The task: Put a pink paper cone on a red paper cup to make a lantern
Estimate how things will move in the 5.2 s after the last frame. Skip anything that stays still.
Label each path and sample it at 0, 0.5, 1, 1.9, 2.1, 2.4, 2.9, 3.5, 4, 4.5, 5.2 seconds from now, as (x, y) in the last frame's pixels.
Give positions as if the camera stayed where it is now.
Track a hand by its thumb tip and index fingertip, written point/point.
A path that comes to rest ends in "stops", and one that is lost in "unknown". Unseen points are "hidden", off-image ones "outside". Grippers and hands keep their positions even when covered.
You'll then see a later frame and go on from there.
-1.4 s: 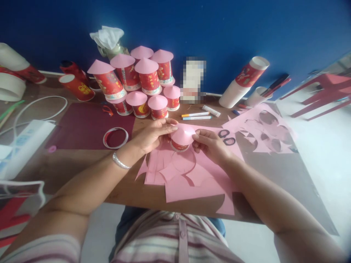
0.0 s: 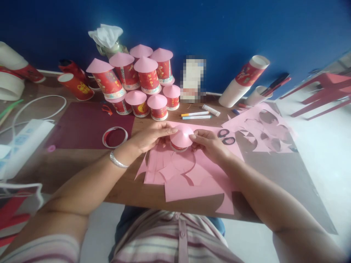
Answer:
left hand: (180, 129)/(172, 133) (179, 134)/(167, 138) (178, 133)/(168, 137) (178, 133)/(168, 137) (178, 132)/(168, 138) (176, 126)/(171, 133) (178, 121)/(174, 128) (183, 124)/(175, 130) (182, 125)/(176, 130) (183, 145)/(184, 125) (178, 130)/(176, 124)
right hand: (189, 135)/(196, 142) (189, 135)/(195, 142) (188, 136)/(196, 143) (188, 136)/(196, 143) (188, 136)/(196, 143) (191, 131)/(194, 141) (191, 128)/(192, 135) (188, 131)/(194, 139) (187, 131)/(192, 139) (182, 142)/(183, 121) (184, 141)/(187, 118)

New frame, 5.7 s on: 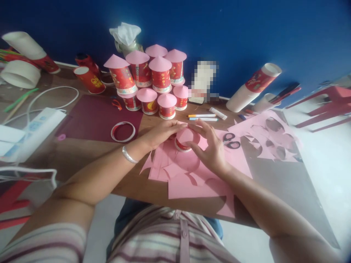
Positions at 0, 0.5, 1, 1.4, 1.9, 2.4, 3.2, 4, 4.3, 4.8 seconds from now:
right hand: (186, 141)/(195, 117) (186, 141)/(194, 118) (185, 144)/(197, 117) (185, 144)/(197, 117) (185, 144)/(197, 118) (200, 142)/(215, 117) (198, 136)/(200, 122) (194, 143)/(193, 129) (203, 133)/(199, 123) (200, 133)/(199, 123)

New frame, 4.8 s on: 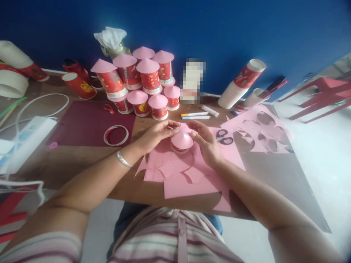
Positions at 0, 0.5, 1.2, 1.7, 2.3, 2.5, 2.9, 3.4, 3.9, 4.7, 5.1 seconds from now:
pink paper cone: (183, 137) (182, 138) (182, 138) (182, 137) (182, 137) (181, 137) (181, 138) (181, 138) (182, 137) (181, 130) (180, 131)
red paper cup: (180, 149) (180, 149) (180, 149) (180, 149) (180, 149) (180, 149) (180, 149) (180, 149) (180, 149) (176, 140) (178, 143)
left hand: (179, 129)/(180, 126) (180, 136)/(180, 126) (179, 142)/(181, 127) (181, 128)/(181, 128) (184, 126)/(181, 132) (184, 127)/(184, 130) (183, 127)/(181, 130) (184, 127)/(182, 129) (179, 144)/(184, 126) (185, 144)/(179, 125) (188, 145)/(181, 125)
right hand: (191, 132)/(190, 122) (183, 145)/(192, 119) (183, 144)/(190, 120) (182, 145)/(190, 121) (182, 145)/(190, 120) (182, 144)/(190, 120) (181, 145)/(190, 120) (182, 145)/(190, 120) (187, 145)/(196, 117) (199, 130)/(200, 115) (196, 133)/(194, 118)

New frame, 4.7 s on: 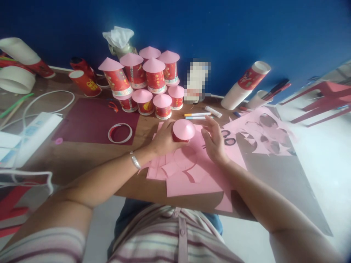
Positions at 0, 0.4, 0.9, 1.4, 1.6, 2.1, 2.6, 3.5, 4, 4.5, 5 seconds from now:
pink paper cone: (184, 129) (183, 130) (187, 135) (186, 134) (186, 135) (186, 135) (186, 135) (185, 136) (186, 136) (187, 136) (182, 131)
red paper cup: (179, 139) (181, 142) (181, 146) (182, 146) (183, 146) (184, 147) (184, 147) (184, 147) (184, 147) (185, 148) (184, 144)
left hand: (188, 143)/(182, 125) (190, 144)/(184, 125) (191, 148)/(187, 132) (187, 153)/(187, 126) (185, 151)/(186, 117) (187, 143)/(193, 118) (186, 141)/(194, 119) (186, 139)/(195, 122) (186, 141)/(194, 126) (182, 151)/(186, 118) (188, 148)/(185, 126)
right hand: (202, 130)/(204, 115) (200, 133)/(198, 118) (187, 142)/(185, 123) (185, 141)/(187, 122) (187, 141)/(188, 121) (188, 141)/(187, 123) (189, 140)/(187, 122) (189, 139)/(186, 124) (190, 140)/(188, 125) (205, 128)/(201, 120) (201, 131)/(197, 124)

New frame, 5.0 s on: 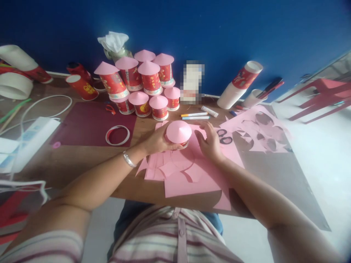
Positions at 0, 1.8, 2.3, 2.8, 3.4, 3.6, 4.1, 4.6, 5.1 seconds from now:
pink paper cone: (179, 131) (174, 128) (175, 125) (170, 124) (171, 124) (171, 126) (173, 128) stops
red paper cup: (180, 144) hidden (168, 136) (175, 136) hidden hidden hidden hidden hidden
black-handled scissors: (223, 137) (216, 138) (216, 139) (220, 123) (190, 130) stops
left hand: (185, 148)/(182, 126) (177, 140)/(177, 116) (180, 139)/(175, 121) (181, 136)/(174, 122) (179, 137)/(171, 119) (180, 139)/(171, 118) (182, 139)/(174, 120) (180, 141)/(171, 120) (179, 141)/(170, 120)
right hand: (197, 131)/(193, 124) (228, 138)/(222, 137) (224, 139)/(218, 137) (209, 132)/(212, 126) (187, 143)/(180, 139) (186, 144)/(180, 141) (186, 145)/(182, 145) (186, 145)/(186, 148) (186, 145)/(181, 143)

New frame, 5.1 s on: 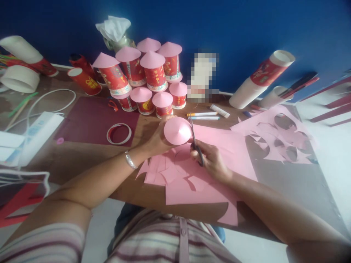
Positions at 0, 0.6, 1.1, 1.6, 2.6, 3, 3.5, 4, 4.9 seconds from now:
pink paper cone: (178, 131) (178, 131) (178, 130) (178, 127) (178, 129) (182, 125) (185, 128) (182, 129) (148, 117)
red paper cup: hidden hidden hidden hidden hidden (175, 136) (176, 136) (177, 139) (150, 130)
black-handled scissors: (195, 142) (195, 143) (195, 142) (195, 142) (196, 139) (198, 136) (200, 134) (205, 130) (201, 132)
left hand: (184, 144)/(175, 120) (185, 145)/(175, 121) (184, 144)/(176, 120) (185, 142)/(177, 118) (181, 143)/(179, 120) (190, 143)/(184, 124) (188, 145)/(187, 124) (188, 145)/(185, 125) (157, 133)/(147, 114)
right hand: (190, 151)/(185, 147) (188, 152)/(185, 149) (190, 150)/(187, 152) (190, 149)/(185, 144) (193, 147)/(189, 146) (193, 142)/(191, 140) (194, 139)/(195, 143) (199, 135)/(201, 131) (195, 136)/(197, 133)

